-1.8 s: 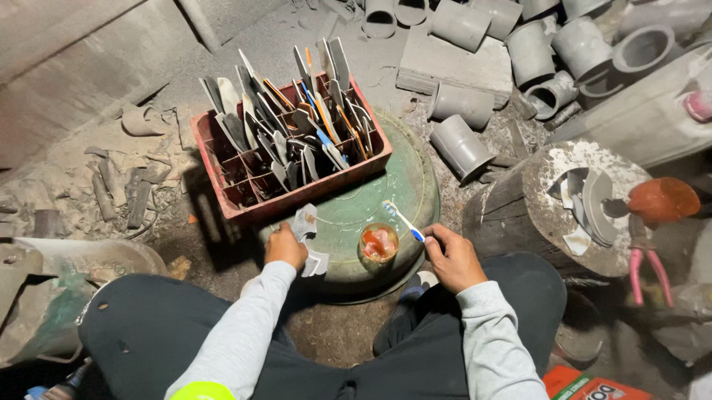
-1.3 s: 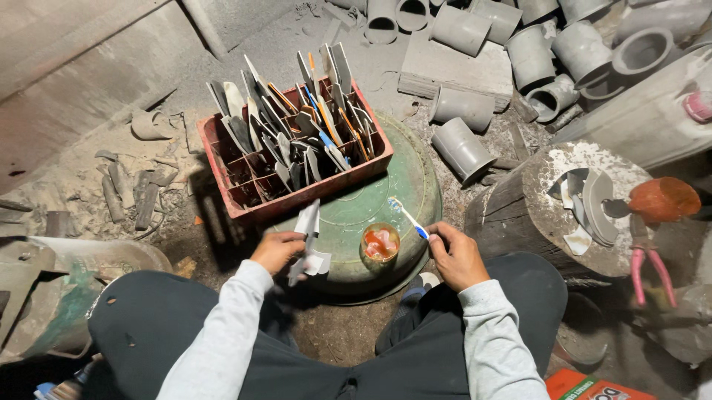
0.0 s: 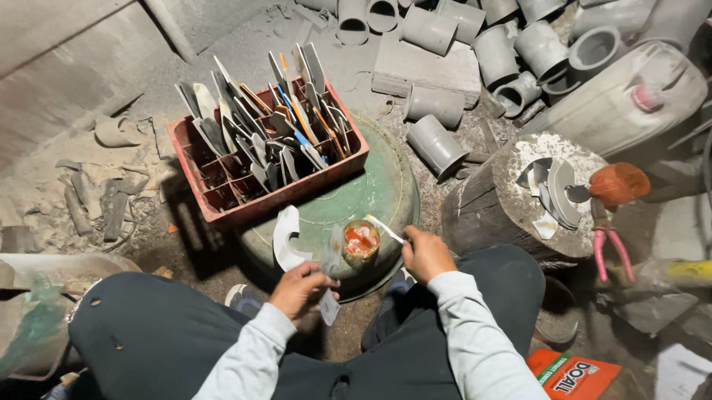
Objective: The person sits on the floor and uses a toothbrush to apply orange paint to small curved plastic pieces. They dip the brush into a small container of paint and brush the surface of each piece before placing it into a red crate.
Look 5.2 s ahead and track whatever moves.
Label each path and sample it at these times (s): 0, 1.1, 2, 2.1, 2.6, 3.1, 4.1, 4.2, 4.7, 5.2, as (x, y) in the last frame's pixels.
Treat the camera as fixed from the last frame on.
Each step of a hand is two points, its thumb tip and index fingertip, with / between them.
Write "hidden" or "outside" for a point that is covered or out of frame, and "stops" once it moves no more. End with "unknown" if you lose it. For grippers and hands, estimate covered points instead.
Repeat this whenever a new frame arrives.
blue and white toothbrush: (394, 236) (370, 247) (384, 233) (391, 230) (375, 228) (390, 230) (384, 232) (397, 225) (409, 228) (377, 244)
curved grey plastic piece: (332, 272) (303, 248) (329, 220) (330, 219) (333, 219) (325, 215) (321, 217) (324, 220) (321, 212) (308, 206)
left hand: (323, 277)/(327, 271) (282, 238)/(301, 245) (304, 215)/(322, 217) (305, 215)/(324, 218) (306, 218)/(325, 218) (298, 214)/(318, 215) (292, 217)/(314, 218) (295, 218)/(316, 219) (287, 210)/(309, 212) (279, 203)/(299, 205)
right hand: (405, 242)/(404, 232) (381, 257)/(380, 242) (398, 256)/(398, 243) (397, 248)/(397, 236) (385, 251)/(385, 239) (403, 250)/(400, 236) (398, 249)/(396, 236) (411, 242)/(407, 231) (422, 244)/(419, 233) (388, 262)/(390, 245)

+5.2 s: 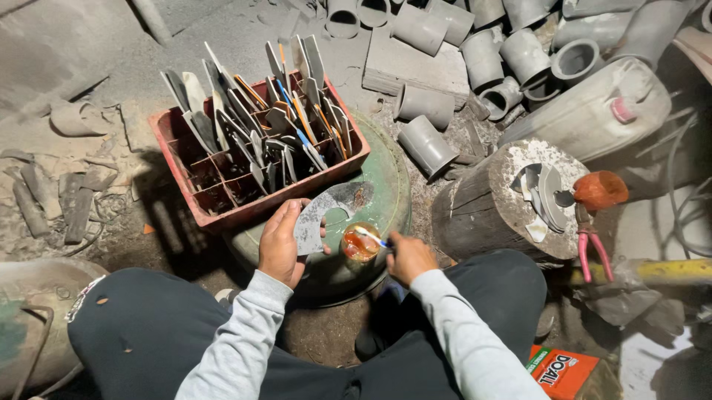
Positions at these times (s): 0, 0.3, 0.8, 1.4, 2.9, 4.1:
blue and white toothbrush: (379, 241) (403, 244) (357, 241) (352, 244) (389, 243) (416, 214)
curved grey plastic piece: (322, 204) (324, 204) (337, 215) (338, 217) (333, 203) (347, 210)
left hand: (292, 202)/(311, 204) (297, 203)/(316, 205) (307, 210)/(328, 216) (299, 208)/(327, 218) (299, 207)/(321, 211) (336, 226)/(308, 187)
right hand: (392, 258)/(392, 241) (420, 258)/(414, 255) (380, 259)/(377, 243) (378, 267)/(370, 247) (406, 255)/(399, 244) (401, 236)/(392, 246)

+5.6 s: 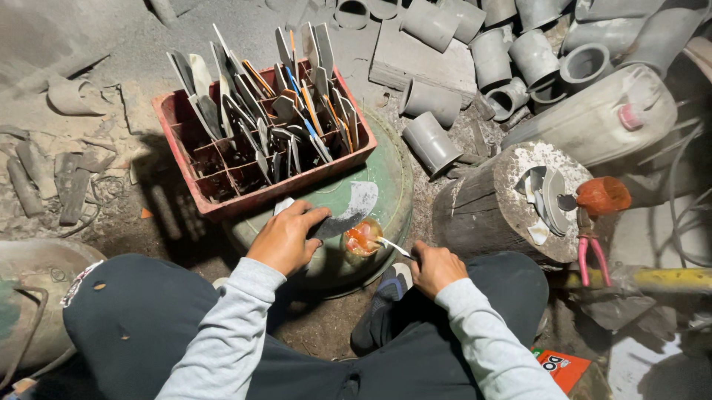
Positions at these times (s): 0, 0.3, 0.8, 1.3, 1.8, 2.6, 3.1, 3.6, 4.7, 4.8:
blue and white toothbrush: (400, 250) (403, 258) (396, 240) (419, 224) (434, 224) (425, 223) (418, 232) (388, 258) (422, 219) (395, 232)
curved grey plastic piece: (349, 216) (352, 217) (354, 230) (365, 241) (372, 241) (378, 251) (374, 244) (371, 240) (359, 226) (352, 222)
left hand: (318, 243)/(326, 211) (318, 245)/(327, 213) (320, 255)/(334, 224) (326, 264)/(344, 232) (333, 265)/(346, 233) (329, 269)/(353, 239) (333, 268)/(347, 235) (336, 266)/(339, 223) (339, 261)/(337, 221) (339, 255)/(335, 220)
right hand: (411, 261)/(415, 253) (415, 273)/(417, 260) (427, 250)/(422, 237) (449, 237)/(441, 224) (451, 239)/(446, 225) (456, 236)/(446, 222) (448, 252)/(443, 234) (413, 281)/(406, 260) (441, 238)/(438, 226) (417, 247)/(413, 230)

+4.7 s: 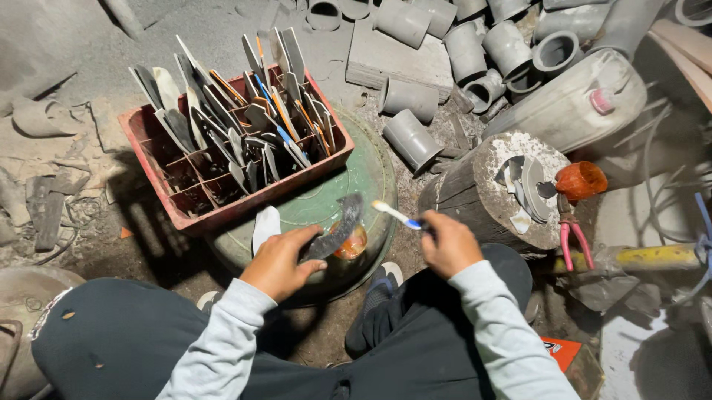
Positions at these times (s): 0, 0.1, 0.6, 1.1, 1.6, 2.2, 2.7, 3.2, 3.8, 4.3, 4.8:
blue and white toothbrush: (404, 219) (379, 233) (380, 239) (385, 261) (374, 234) (398, 219) (402, 232) (402, 215) (372, 237) (378, 230) (378, 227)
curved grey plastic piece: (340, 230) (334, 226) (323, 214) (325, 216) (341, 230) stops
left hand: (323, 266)/(318, 227) (322, 260)/(317, 225) (320, 244)/(323, 223) (323, 242)/(325, 222) (329, 243)/(354, 244) (332, 253)/(356, 243) (316, 239)/(348, 240) (324, 240)/(352, 243) (320, 237)/(350, 243) (319, 237)/(348, 240) (319, 234)/(349, 237)
right hand: (424, 236)/(421, 224) (402, 246)/(397, 230) (392, 250)/(392, 239) (402, 278)/(401, 261) (394, 255)/(390, 239) (410, 241)/(409, 227) (420, 246)/(414, 230) (418, 239)/(416, 224) (393, 261)/(385, 244) (391, 256)/(388, 241) (398, 250)/(392, 233)

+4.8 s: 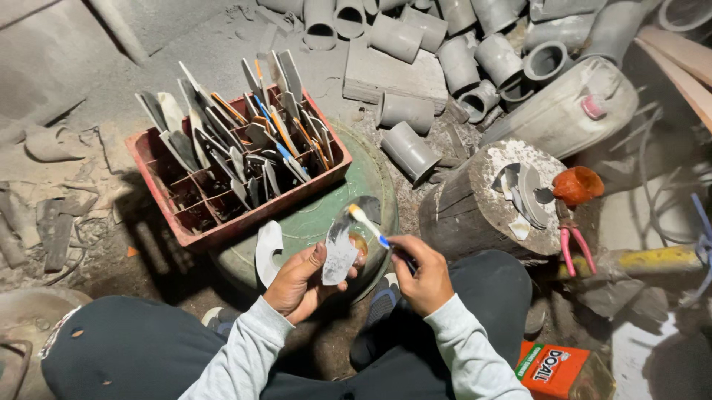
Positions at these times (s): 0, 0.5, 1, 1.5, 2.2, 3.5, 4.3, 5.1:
blue and white toothbrush: (377, 233) (375, 257) (365, 256) (377, 238) (379, 231) (378, 229) (385, 243) (363, 258)
curved grey plastic piece: (338, 233) (335, 233) (344, 234) (345, 236) (319, 225) (327, 240) (326, 237) (332, 242)
left hand: (318, 243)/(349, 244) (315, 243)/(350, 244) (321, 248)/(347, 247) (327, 260)/(348, 249) (345, 265)/(341, 220) (303, 270)/(309, 242) (304, 263)/(308, 240) (313, 267)/(313, 250)
right hand: (398, 256)/(391, 239) (409, 274)/(389, 257) (396, 282)/(378, 261) (397, 260)/(389, 247) (370, 257)/(359, 260) (389, 241)/(397, 232) (402, 248)/(403, 248) (396, 270)/(390, 254)

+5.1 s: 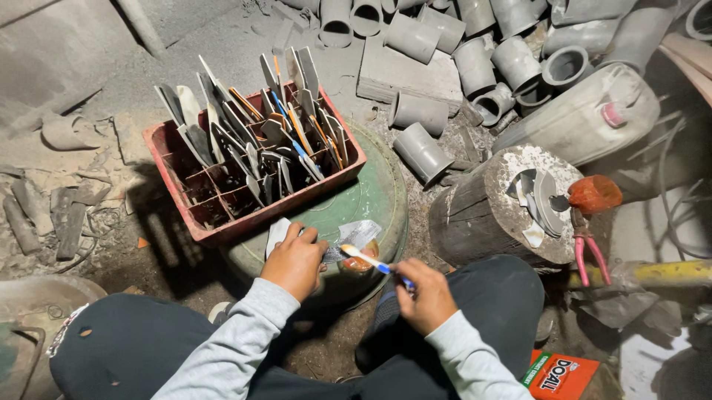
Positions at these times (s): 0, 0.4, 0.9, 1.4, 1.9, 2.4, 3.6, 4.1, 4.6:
blue and white toothbrush: (374, 262) (395, 247) (376, 253) (376, 251) (383, 254) (390, 248) (398, 251) (403, 244) (379, 245)
right hand: (407, 276)/(402, 260) (419, 262)/(416, 248) (404, 270)/(401, 256) (400, 273)/(397, 256) (404, 272)/(401, 256) (401, 265)/(405, 253) (421, 266)/(424, 259) (422, 267)/(420, 253) (404, 269)/(402, 254)

